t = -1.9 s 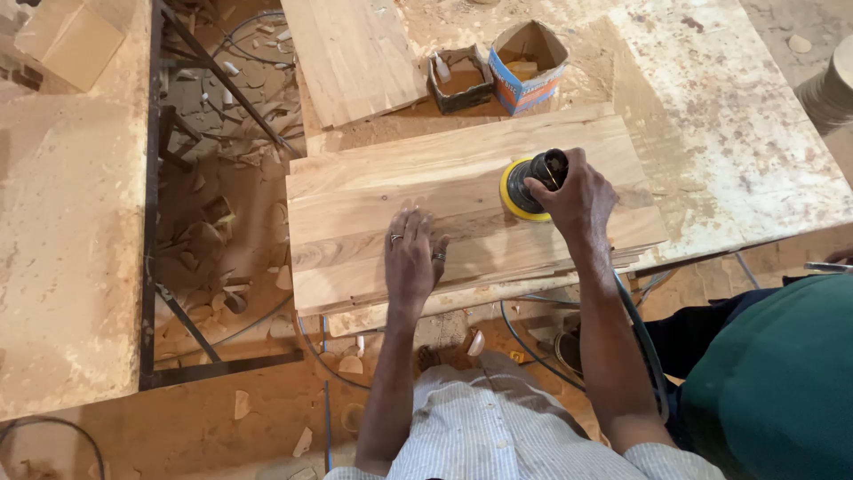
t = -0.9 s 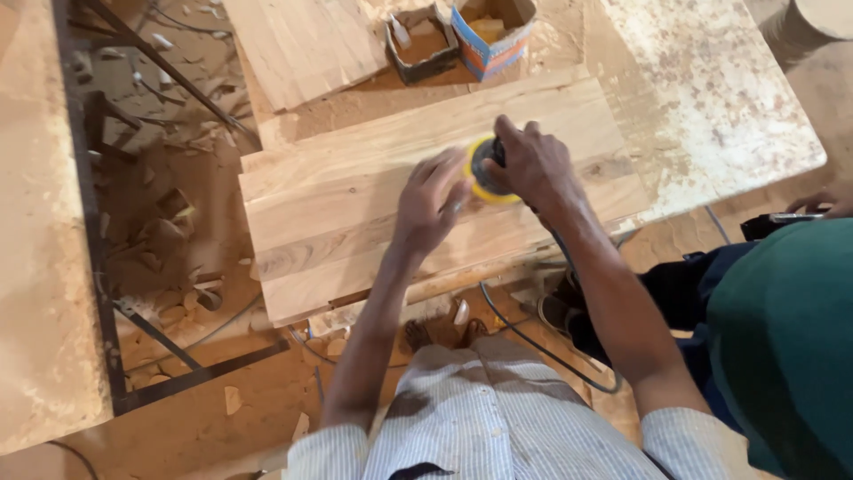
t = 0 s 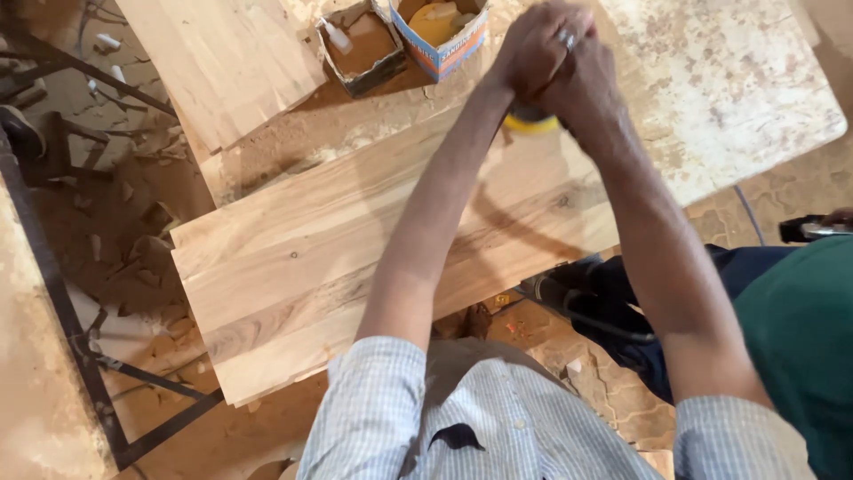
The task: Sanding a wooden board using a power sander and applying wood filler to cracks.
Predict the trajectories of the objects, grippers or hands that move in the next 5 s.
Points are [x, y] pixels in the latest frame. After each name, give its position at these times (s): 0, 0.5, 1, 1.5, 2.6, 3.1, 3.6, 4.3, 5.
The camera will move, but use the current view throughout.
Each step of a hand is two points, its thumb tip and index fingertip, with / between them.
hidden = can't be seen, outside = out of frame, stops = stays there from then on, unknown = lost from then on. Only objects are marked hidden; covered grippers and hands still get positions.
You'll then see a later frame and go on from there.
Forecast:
black and yellow power sander: [536, 96] [497, 110] [417, 138] [346, 179] [187, 276] [304, 205] [452, 145] [494, 136] [426, 148]
left hand: [582, 32]/[586, 39] [528, 35]/[533, 47] [421, 66]/[431, 75] [332, 114]/[353, 122] [111, 246]/[147, 237] [271, 150]/[299, 153] [471, 76]/[478, 87] [553, 122]/[554, 120] [449, 99]/[451, 96]
right hand: [527, 82]/[541, 53] [480, 108]/[495, 76] [403, 135]/[404, 93] [328, 172]/[318, 136] [181, 271]/[173, 254] [293, 200]/[279, 169] [434, 137]/[446, 107] [502, 128]/[503, 94] [424, 162]/[433, 134]

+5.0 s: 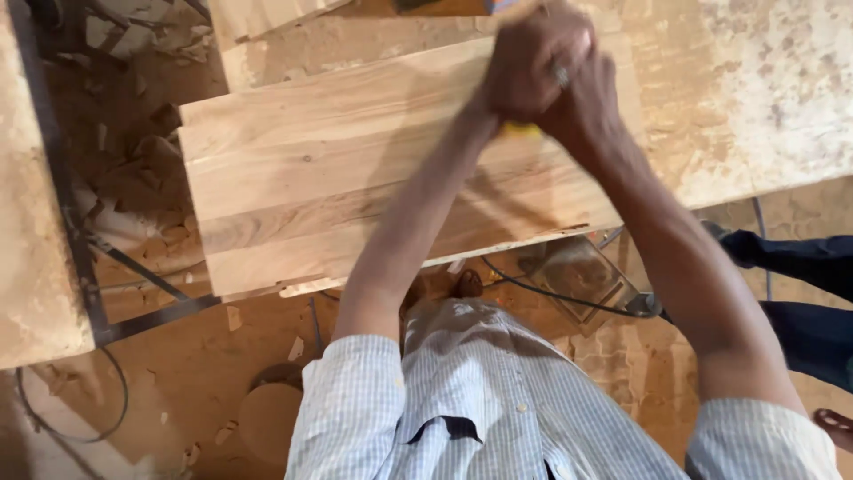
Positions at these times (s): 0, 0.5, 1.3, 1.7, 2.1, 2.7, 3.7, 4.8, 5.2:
black and yellow power sander: [528, 100] [479, 148] [335, 181] [271, 160] [274, 207] [380, 217] [626, 204] [463, 190] [376, 202]
left hand: [579, 49]/[577, 47] [520, 91]/[522, 89] [333, 176]/[351, 176] [270, 193]/[291, 183] [243, 160]/[266, 150] [383, 167]/[402, 164] [700, 161]/[702, 160] [488, 153]/[502, 149] [376, 171]/[398, 157]
right hand: [516, 117]/[536, 88] [457, 114]/[475, 81] [350, 174]/[354, 142] [284, 167]/[269, 132] [268, 183]/[259, 154] [367, 201]/[371, 178] [614, 184]/[630, 161] [455, 170]/[468, 159] [366, 178]/[381, 157]

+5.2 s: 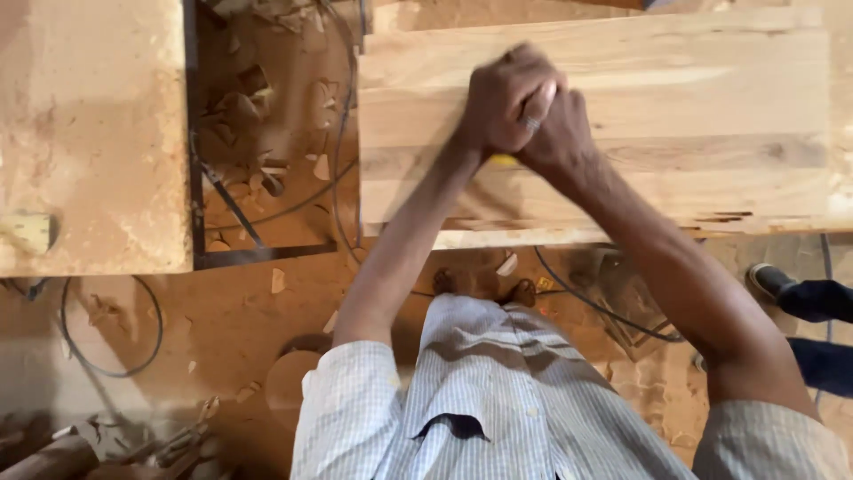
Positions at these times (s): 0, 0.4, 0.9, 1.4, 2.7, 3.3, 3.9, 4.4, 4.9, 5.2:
black and yellow power sander: [510, 133] [425, 161] [368, 162] [423, 175] [775, 133] [771, 176] [574, 185] [421, 161] [769, 84] [481, 142]
left hand: [549, 83]/[555, 84] [433, 103]/[449, 104] [350, 108]/[370, 107] [416, 137]/[436, 129] outside outside [611, 149]/[604, 145] [388, 156]/[386, 118] [439, 185]/[422, 143] [376, 116]/[371, 106]
right hand: [495, 115]/[513, 97] [421, 137]/[427, 115] [358, 153]/[359, 132] [404, 159]/[404, 148] [757, 110]/[775, 98] [762, 173]/[781, 150] [547, 191]/[550, 168] [383, 166]/[377, 136] [788, 131]/[812, 119] [461, 136]/[461, 132]

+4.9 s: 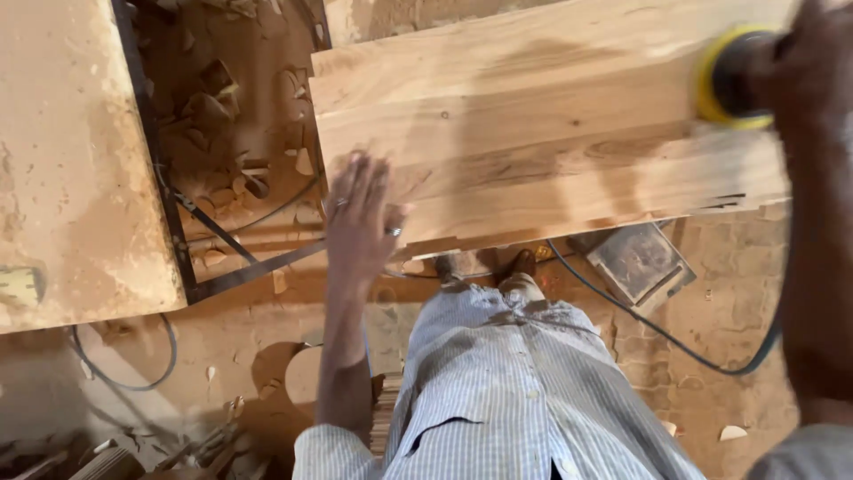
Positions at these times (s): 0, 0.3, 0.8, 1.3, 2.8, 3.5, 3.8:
black and yellow power sander: [746, 77] [450, 160] [587, 43] [755, 152] [744, 154] [757, 158] [775, 158]
small white glue bottle: hidden hidden hidden hidden outside [700, 6] [673, 16]
left hand: [409, 208]/[388, 166] [332, 150]/[328, 137] outside outside [761, 2]/outside [710, 12]/outside [681, 21]/[680, 10]
right hand: [767, 127]/[792, 113] [427, 156]/[428, 151] [586, 19]/outside [740, 148]/[773, 140] [723, 150]/[764, 140] [741, 148]/[787, 136] [762, 148]/[811, 139]

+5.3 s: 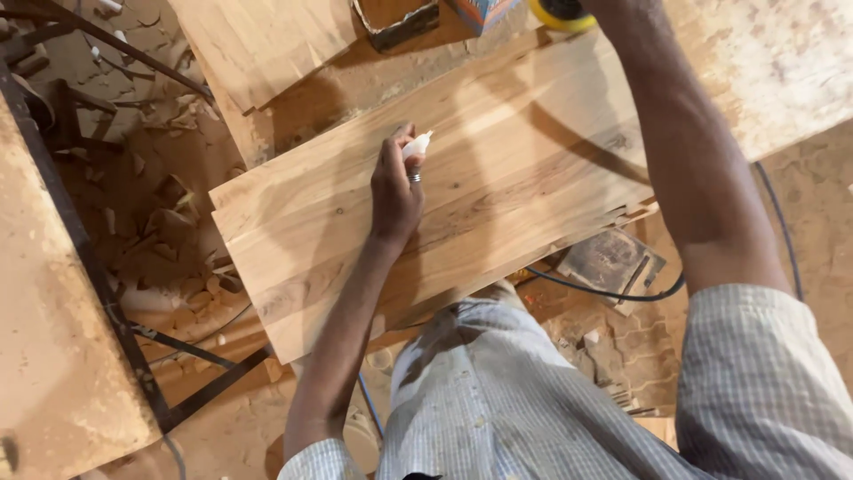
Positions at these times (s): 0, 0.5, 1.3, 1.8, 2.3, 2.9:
black and yellow power sander: hidden hidden [540, 77] [520, 111] [519, 109] [407, 56]
small white glue bottle: [416, 147] [394, 143] [389, 112] [409, 103] [403, 105] [345, 187]
left hand: [417, 150]/[408, 135] [394, 147]/[387, 136] [394, 119]/[384, 124] [416, 102]/[402, 113] [415, 107]/[399, 113] [353, 194]/[343, 194]

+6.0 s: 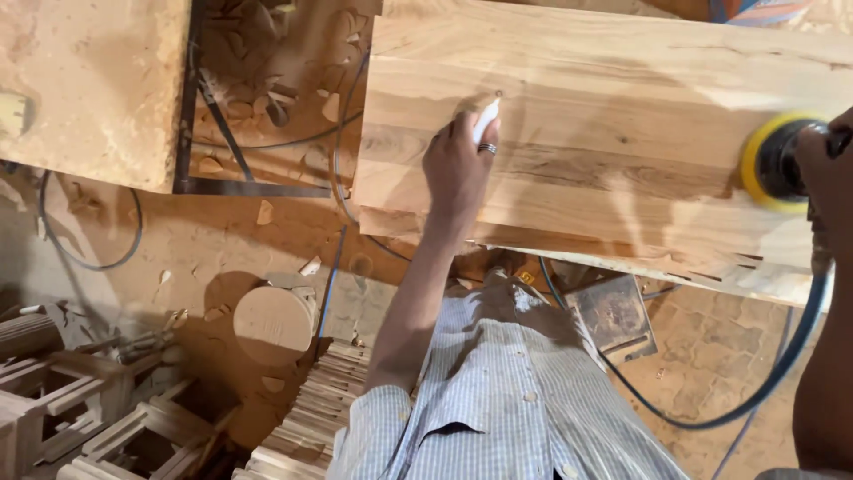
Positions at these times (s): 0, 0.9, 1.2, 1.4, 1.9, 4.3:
black and yellow power sander: [789, 161] [530, 62] [543, 51] [569, 65] [591, 68] hidden
small white glue bottle: [485, 120] [422, 160] [428, 129] [454, 79] [434, 69] [382, 179]
left hand: [492, 120]/[475, 121] [435, 163]/[422, 156] [438, 132]/[422, 127] [462, 79]/[444, 79] [445, 71]/[426, 74] [389, 188]/[378, 182]
right hand: [812, 145]/[824, 148] [526, 36]/[539, 24] [542, 36]/[553, 18] [576, 46]/[588, 28] [599, 46]/[617, 36] unknown

